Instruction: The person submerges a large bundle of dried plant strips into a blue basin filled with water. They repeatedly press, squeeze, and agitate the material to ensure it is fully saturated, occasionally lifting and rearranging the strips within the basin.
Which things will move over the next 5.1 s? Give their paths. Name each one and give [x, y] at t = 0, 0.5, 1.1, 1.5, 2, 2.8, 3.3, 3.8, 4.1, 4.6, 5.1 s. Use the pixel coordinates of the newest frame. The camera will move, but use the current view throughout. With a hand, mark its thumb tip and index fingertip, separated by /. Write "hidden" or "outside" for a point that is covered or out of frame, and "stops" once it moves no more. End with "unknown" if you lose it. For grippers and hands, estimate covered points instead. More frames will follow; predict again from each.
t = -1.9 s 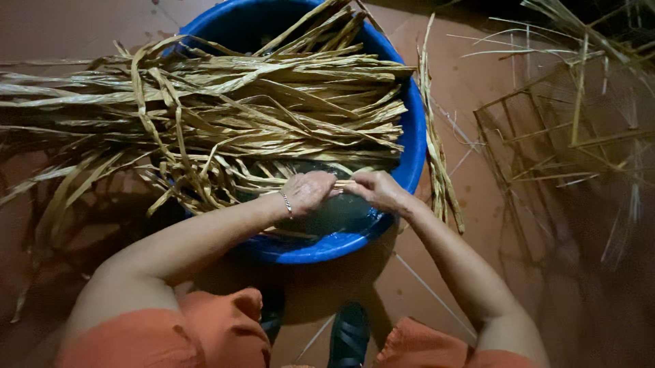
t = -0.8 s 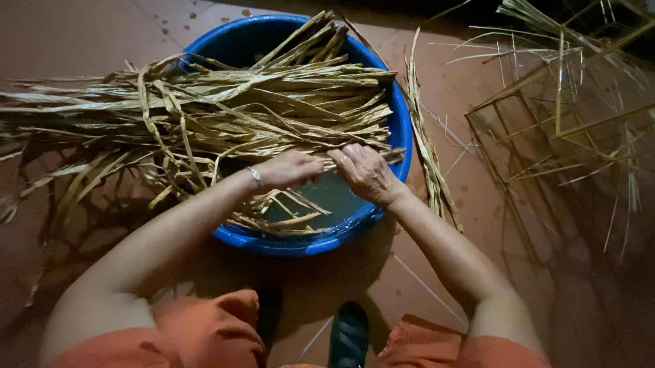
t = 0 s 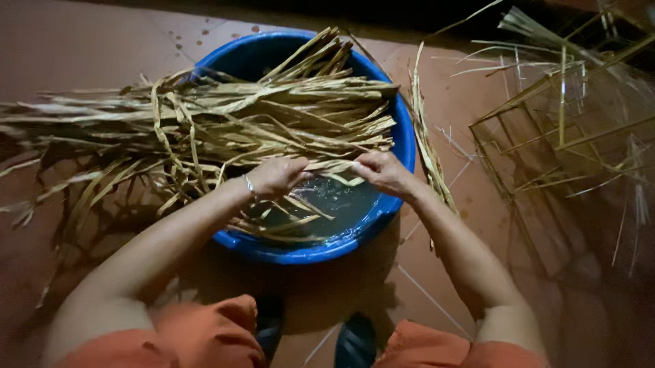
small bunch of dried plant strips: [333, 167] [330, 150] [331, 130] [330, 130] [375, 110] [443, 116] [450, 140] [467, 120] [436, 148] [437, 142] [440, 127]
left hand: [307, 176]/[298, 174] [288, 151]/[286, 151] [321, 89]/[318, 106] [328, 84]/[330, 99] [346, 153]/[346, 165] [311, 168]/[307, 174] [276, 158]/[272, 158] unknown
right hand: [353, 166]/[354, 167] [381, 156]/[381, 147] [321, 157]/[319, 123] [310, 159]/[304, 156] [362, 115]/[358, 121] [424, 120]/[421, 124] [493, 160]/[482, 161] [500, 168]/[502, 159] [455, 189]/[461, 177] [451, 191]/[459, 188] [463, 175]/[459, 176]

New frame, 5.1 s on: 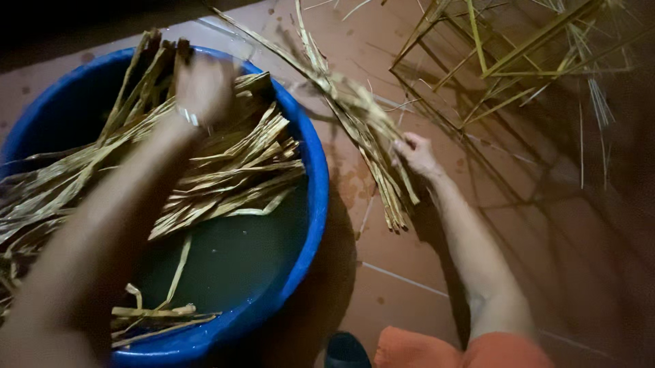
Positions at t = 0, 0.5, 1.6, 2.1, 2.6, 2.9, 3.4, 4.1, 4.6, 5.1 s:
small bunch of dried plant strips: [355, 98] [370, 98] [381, 78] [357, 108] stops
single dried plant strip: hidden hidden hidden [194, 293] [230, 227] [256, 231] [244, 217] [277, 193] [307, 189] [314, 190]
left hand: [229, 80]/[227, 63] [209, 95]/[234, 63] [196, 232]/[195, 221] [175, 241]/[178, 232] [229, 234]/[231, 234] [242, 252]/[241, 250] [226, 229]/[227, 231] [288, 196]/[287, 204] [283, 214]/[279, 220] [242, 233]/[238, 229]
right hand: [396, 144]/[394, 145] [411, 152]/[414, 141] [343, 67]/[358, 25] [269, 216]/[257, 198] [256, 217]/[265, 229] [256, 201]/[253, 199] [261, 202]/[255, 199] [292, 187]/[286, 188] [345, 139]/[338, 139] [425, 113]/[410, 113]

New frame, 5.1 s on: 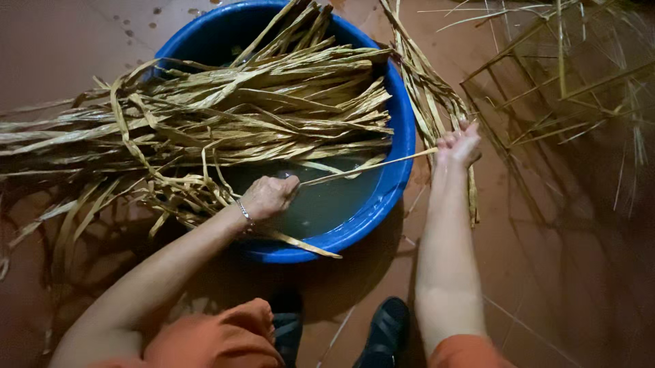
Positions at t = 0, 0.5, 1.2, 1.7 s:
single dried plant strip: [363, 169] [340, 211] [346, 218] [347, 207]
single dried plant strip: [302, 245] [302, 245] [304, 171] [338, 180]
left hand: [292, 192]/[289, 188] [266, 199]/[274, 190] [293, 182]/[296, 188] [335, 189]/[329, 176]
right hand: [477, 124]/[462, 122] [368, 167]/[366, 173] [355, 167]/[359, 163] [349, 172]/[349, 163]

